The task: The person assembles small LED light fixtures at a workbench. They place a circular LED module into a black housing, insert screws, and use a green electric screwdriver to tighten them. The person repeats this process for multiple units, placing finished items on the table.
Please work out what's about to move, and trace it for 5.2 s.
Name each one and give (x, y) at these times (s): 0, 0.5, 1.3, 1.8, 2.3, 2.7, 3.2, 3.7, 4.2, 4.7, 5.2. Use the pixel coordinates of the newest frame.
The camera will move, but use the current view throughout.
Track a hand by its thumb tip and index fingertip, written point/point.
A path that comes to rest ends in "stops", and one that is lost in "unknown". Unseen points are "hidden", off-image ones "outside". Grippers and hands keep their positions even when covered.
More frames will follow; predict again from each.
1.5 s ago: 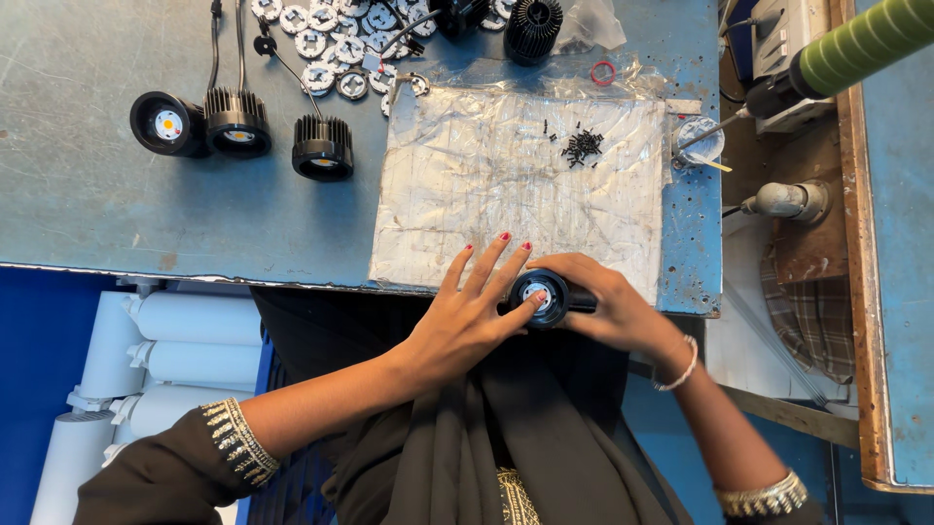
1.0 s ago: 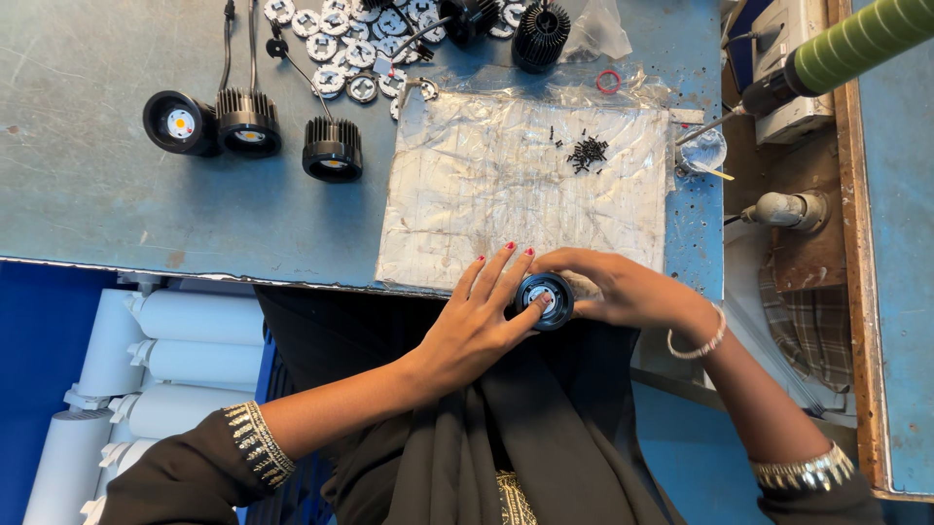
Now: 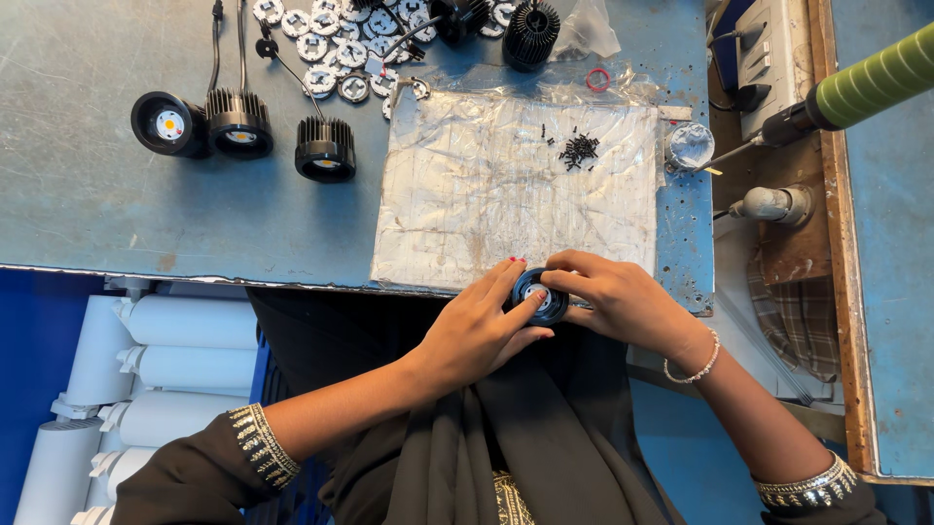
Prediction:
black round housing with LED module: (540, 296) (548, 297) (555, 306) (557, 306) (556, 305) (565, 305) (537, 298) (534, 293) (535, 296) (532, 296) (513, 297)
left hand: (542, 338)/(534, 294) (542, 314)/(543, 292) (537, 306)/(552, 277) (546, 309)/(552, 284) (543, 314)/(550, 278) (540, 310)/(551, 282) (534, 323)/(524, 280) (518, 324)/(519, 285) (519, 321)/(525, 291) (510, 324)/(516, 292) (503, 314)/(509, 290)
right hand: (556, 313)/(546, 278) (565, 320)/(558, 280) (528, 329)/(554, 272) (549, 332)/(548, 269) (551, 329)/(563, 287) (558, 328)/(580, 286) (572, 319)/(563, 282) (577, 326)/(584, 283) (567, 335)/(583, 289) (574, 332)/(582, 291) (544, 341)/(560, 278)

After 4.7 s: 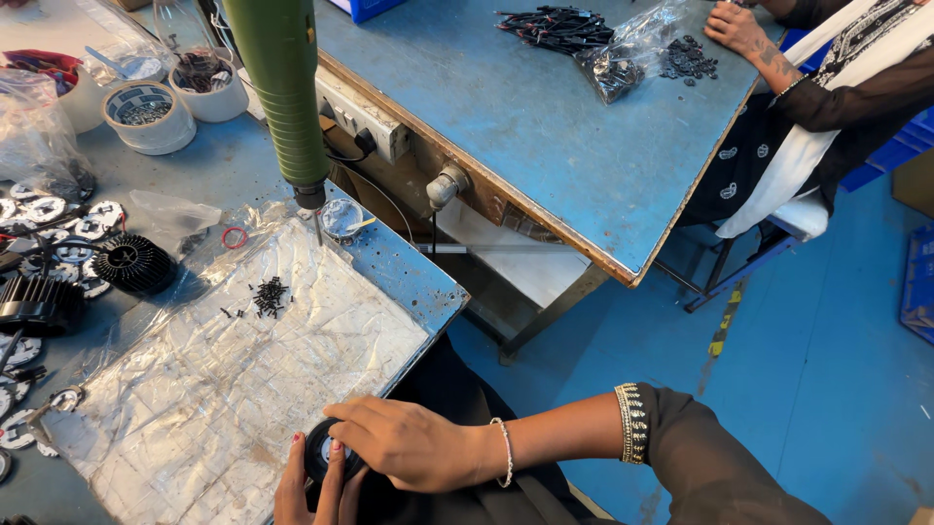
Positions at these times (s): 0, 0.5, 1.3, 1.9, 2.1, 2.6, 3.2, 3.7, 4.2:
black round housing with LED module: (333, 451) (325, 464) (320, 461) (323, 459) (322, 459) (322, 459) (321, 460) (325, 459) (317, 464)
left hand: (360, 470)/(333, 448) (354, 463)/(332, 447) (351, 485)/(318, 462) (350, 484)/(312, 458) (349, 485)/(310, 459) (348, 480)/(301, 463) (341, 478)/(293, 464) (344, 483)/(302, 465) (343, 484)/(305, 465)
right hand: (373, 457)/(337, 431) (362, 486)/(319, 434) (348, 466)/(307, 433) (362, 457)/(328, 442) (358, 461)/(328, 445) (353, 459)/(330, 444) (357, 461)/(332, 447) (366, 459)/(336, 439) (358, 459)/(302, 447)

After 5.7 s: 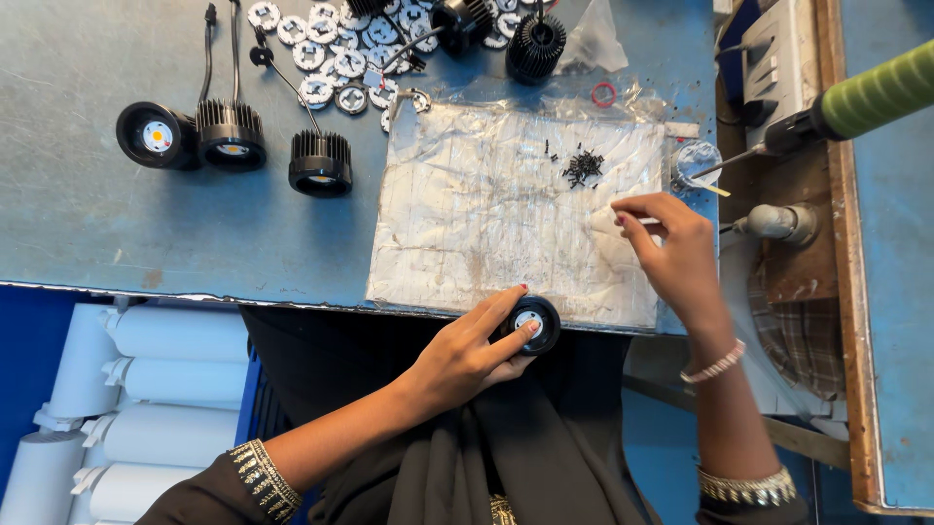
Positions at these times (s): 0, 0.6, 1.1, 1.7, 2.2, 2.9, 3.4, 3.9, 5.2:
green electric screwdriver: (854, 104) (854, 104) (854, 104) (854, 104) (854, 104) (832, 117) (763, 314) (728, 355) (650, 338)
small black screw: (614, 213) (581, 198) (547, 314) (541, 307) hidden hidden hidden hidden hidden
right hand: (616, 221)/(612, 205) (584, 203)/(584, 198) (554, 324)/(554, 311) (549, 312)/(549, 302) (567, 353)/(548, 302) (769, 103)/(807, 87) outside/(897, 305) outside/(790, 314) (853, 433)/(732, 286)

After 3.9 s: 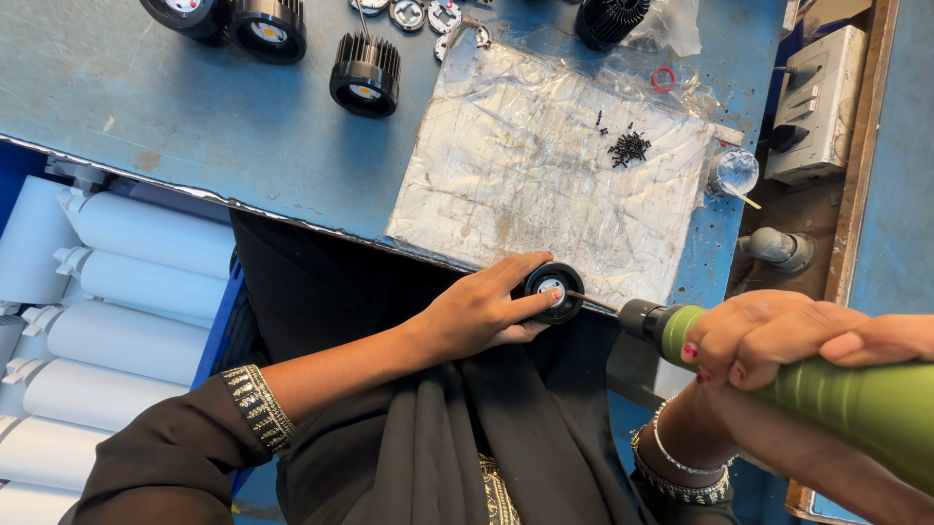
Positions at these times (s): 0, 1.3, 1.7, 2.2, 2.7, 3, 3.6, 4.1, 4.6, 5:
green electric screwdriver: (788, 372) (777, 340) (776, 333) (845, 285) outside stops
small black screw: hidden hidden hidden hidden hidden hidden (640, 171) (602, 226) (550, 282) (548, 282)
left hand: (533, 332)/(556, 293) (535, 331)/(556, 294) (536, 330)/(557, 292) (541, 330)/(555, 293) (525, 336)/(544, 308) (530, 332)/(550, 304) (528, 327)/(554, 301) (532, 326)/(558, 302) (532, 325)/(555, 300) (532, 325)/(550, 300)
right hand: outside/(831, 345) (876, 467)/(784, 306) (932, 494)/(774, 306) outside/(912, 255) outside (653, 172)/(652, 154) (647, 179)/(653, 173) (604, 237)/(608, 227) (560, 288)/(561, 271) (557, 293)/(559, 277)

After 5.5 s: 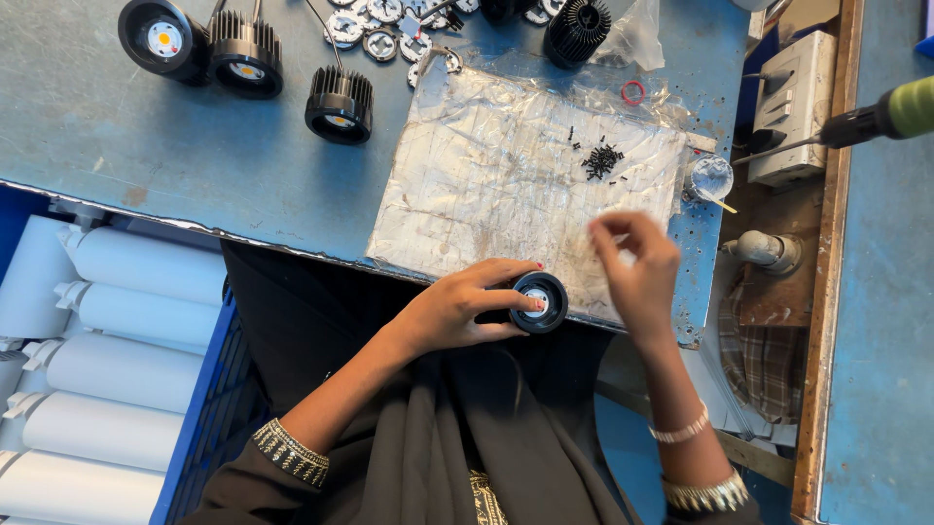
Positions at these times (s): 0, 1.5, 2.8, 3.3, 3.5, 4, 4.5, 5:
black round housing with LED module: (537, 302) (538, 299) hidden hidden hidden (557, 307) (554, 290) (555, 288)
green electric screwdriver: (890, 114) (890, 114) hidden hidden hidden hidden outside (860, 314)
left hand: (519, 334)/(538, 305) (524, 331)/(538, 299) (532, 294)/(551, 268) unknown
right hand: (591, 229)/(594, 222) (544, 318)/(533, 305) unknown

